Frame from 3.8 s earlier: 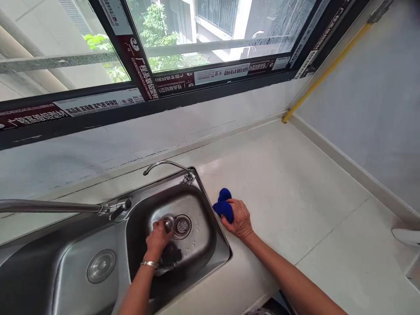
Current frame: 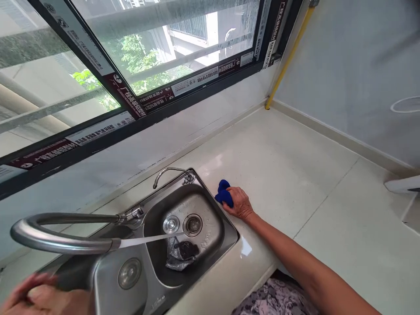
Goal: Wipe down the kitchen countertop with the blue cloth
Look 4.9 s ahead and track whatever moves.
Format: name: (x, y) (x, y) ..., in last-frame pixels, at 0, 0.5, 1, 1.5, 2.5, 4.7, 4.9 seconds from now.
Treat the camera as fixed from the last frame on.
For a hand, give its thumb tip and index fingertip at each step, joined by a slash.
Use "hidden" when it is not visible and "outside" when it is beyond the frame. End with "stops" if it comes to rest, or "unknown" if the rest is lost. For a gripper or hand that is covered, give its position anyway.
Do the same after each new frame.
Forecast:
large curved steel faucet spout: (56, 241) (76, 209) (80, 191) (82, 195) (79, 214) (85, 187) (83, 192)

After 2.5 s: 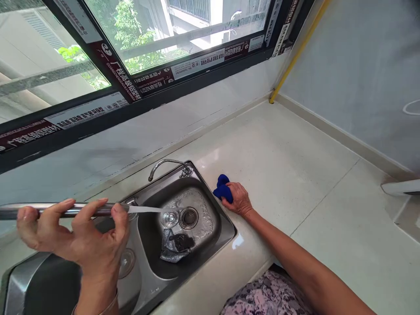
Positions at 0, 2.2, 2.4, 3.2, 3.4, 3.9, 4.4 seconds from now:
large curved steel faucet spout: (59, 210) (67, 180) (65, 185) (57, 208) (65, 181) (66, 197) (66, 197)
left hand: (124, 208)/(109, 206) (114, 171)/(111, 171) unknown

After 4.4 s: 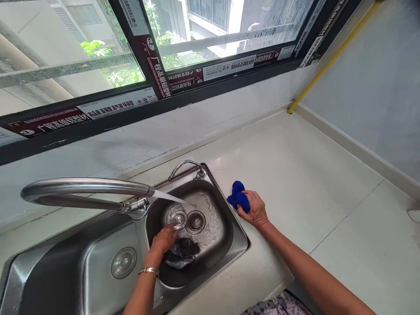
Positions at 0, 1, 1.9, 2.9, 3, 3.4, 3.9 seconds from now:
large curved steel faucet spout: (85, 186) hidden (76, 194) stops

